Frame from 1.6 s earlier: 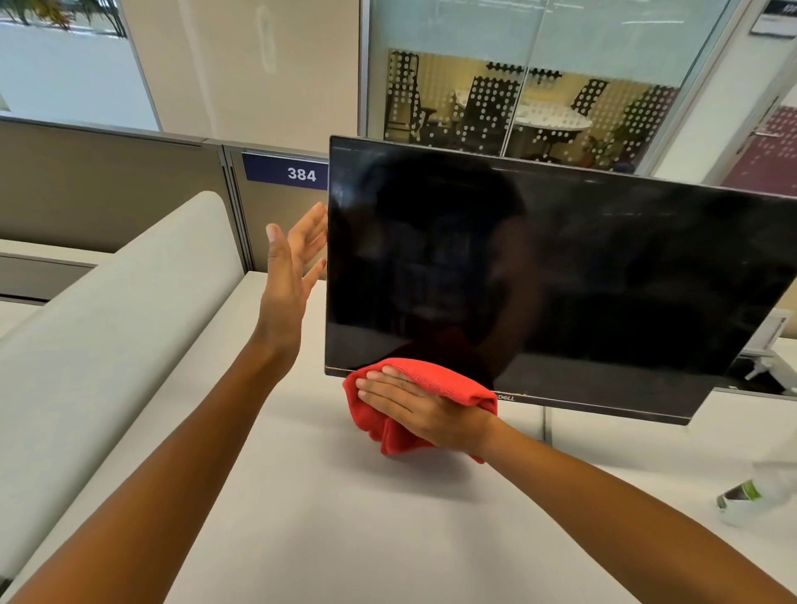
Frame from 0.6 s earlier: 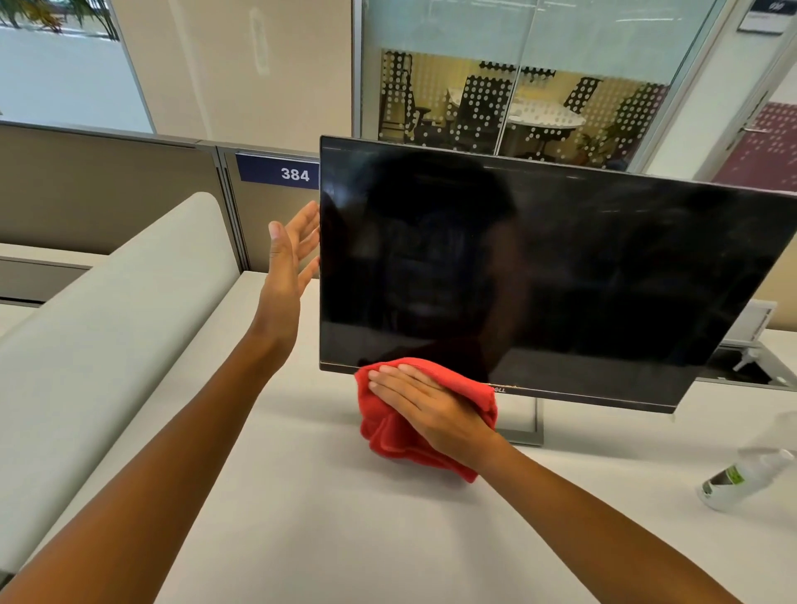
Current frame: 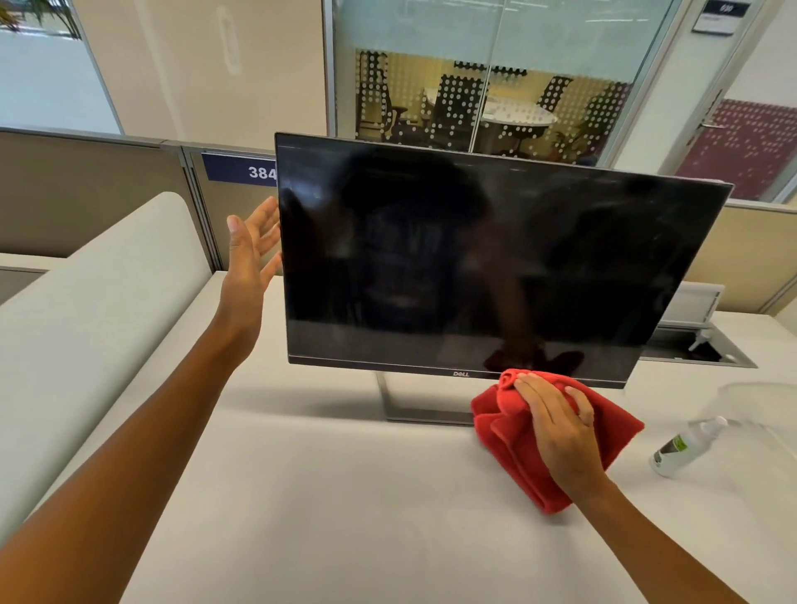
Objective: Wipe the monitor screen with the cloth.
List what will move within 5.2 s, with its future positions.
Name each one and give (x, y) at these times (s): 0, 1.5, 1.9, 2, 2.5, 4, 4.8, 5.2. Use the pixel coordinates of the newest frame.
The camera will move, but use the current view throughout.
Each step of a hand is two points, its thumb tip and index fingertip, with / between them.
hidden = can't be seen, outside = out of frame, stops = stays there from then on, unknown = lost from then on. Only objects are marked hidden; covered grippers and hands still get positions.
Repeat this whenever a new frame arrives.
red cloth: (552, 436) (608, 439) (625, 401) (635, 354) (624, 306) (543, 255) (544, 330) (611, 244)
left hand: (237, 221)/(268, 198) (263, 231)/(271, 204) (312, 232)/(291, 194) (366, 226)/(339, 176) (511, 190)/(502, 127) (526, 183)/(506, 149) stops
right hand: (516, 411)/(527, 380) (593, 402)/(606, 383) (660, 347)/(658, 335) (697, 309)/(688, 293) (620, 279)/(649, 246) (513, 215)/(558, 171) (495, 316)/(504, 271) (629, 191)/(677, 158)

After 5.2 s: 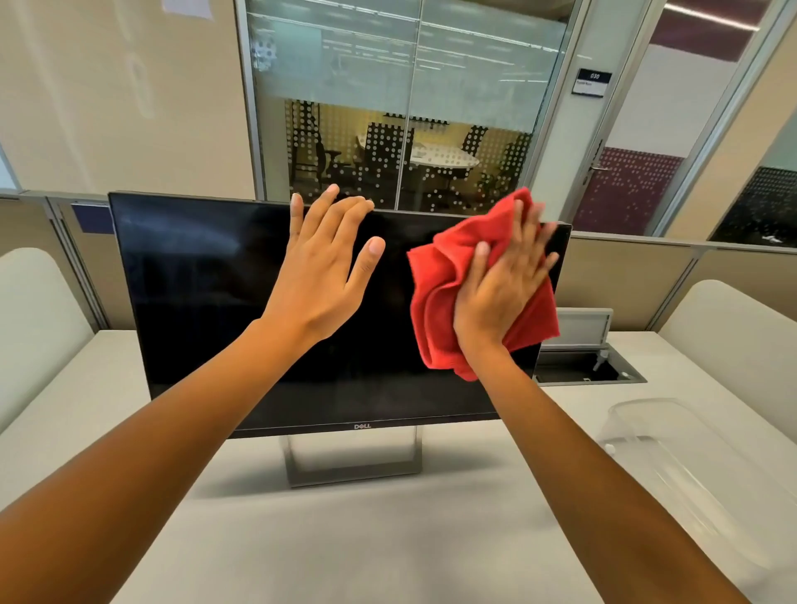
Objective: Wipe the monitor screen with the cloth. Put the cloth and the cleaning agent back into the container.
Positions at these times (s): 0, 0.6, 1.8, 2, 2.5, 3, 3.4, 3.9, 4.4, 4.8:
red cloth: (481, 286) (370, 415) (301, 429) (386, 433) (511, 456) (552, 482) (528, 549) outside (538, 574) outside
left hand: (371, 236)/(366, 202) (247, 236)/(237, 186) (173, 263)/(160, 205) (230, 310)/(215, 253) (286, 368)/(270, 314) (358, 429)/(351, 364) (476, 428)/(460, 437) (506, 474)/(509, 458) (471, 480)/(488, 474) outside
right hand: (488, 238)/(524, 207) (335, 409)/(301, 388) (274, 430)/(235, 409) (359, 439)/(322, 423) (471, 456)/(455, 417) (504, 454)/(517, 413) (476, 507)/(491, 466) (549, 527)/(553, 453) (546, 455)/(539, 445) outside/(574, 590)

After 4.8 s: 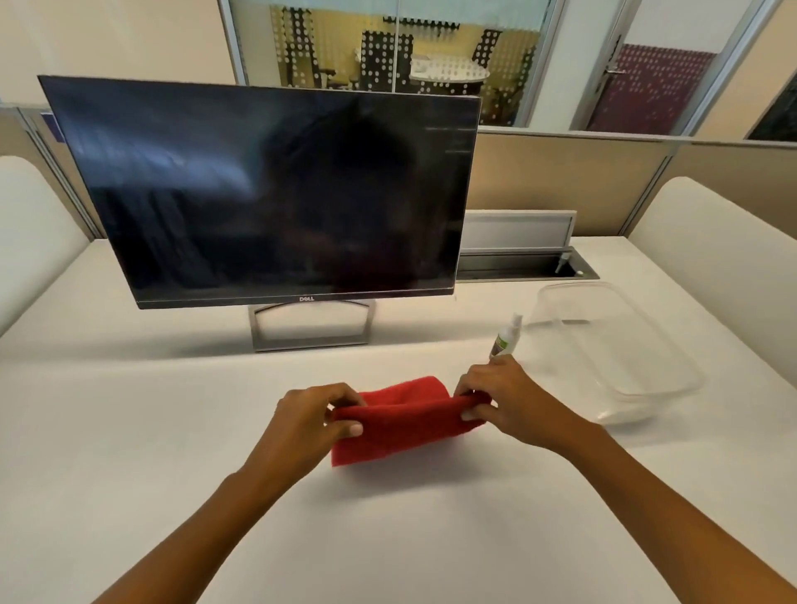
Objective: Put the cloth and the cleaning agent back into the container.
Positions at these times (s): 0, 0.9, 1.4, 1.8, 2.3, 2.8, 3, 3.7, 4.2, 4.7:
red cloth: (401, 421) (373, 424) (474, 375) (628, 295) (596, 347) (597, 354) (601, 354) (620, 347) stops
small white spray bottle with green label: (506, 340) (506, 340) (506, 340) (506, 340) (506, 340) (506, 340) (506, 340) (504, 340) (587, 273) (566, 302)
left hand: (359, 430)/(368, 415) (317, 411)/(315, 390) (365, 407)/(359, 381) (450, 403)/(436, 373) (458, 408)/(437, 376) stops
right hand: (462, 412)/(460, 404) (406, 438)/(375, 412) (505, 368)/(486, 340) (657, 289)/(655, 282) (589, 346)/(600, 327) (561, 364)/(563, 325) (558, 361)/(561, 325) (492, 331)/(496, 308) (592, 266)/(600, 259) (564, 294)/(573, 286)

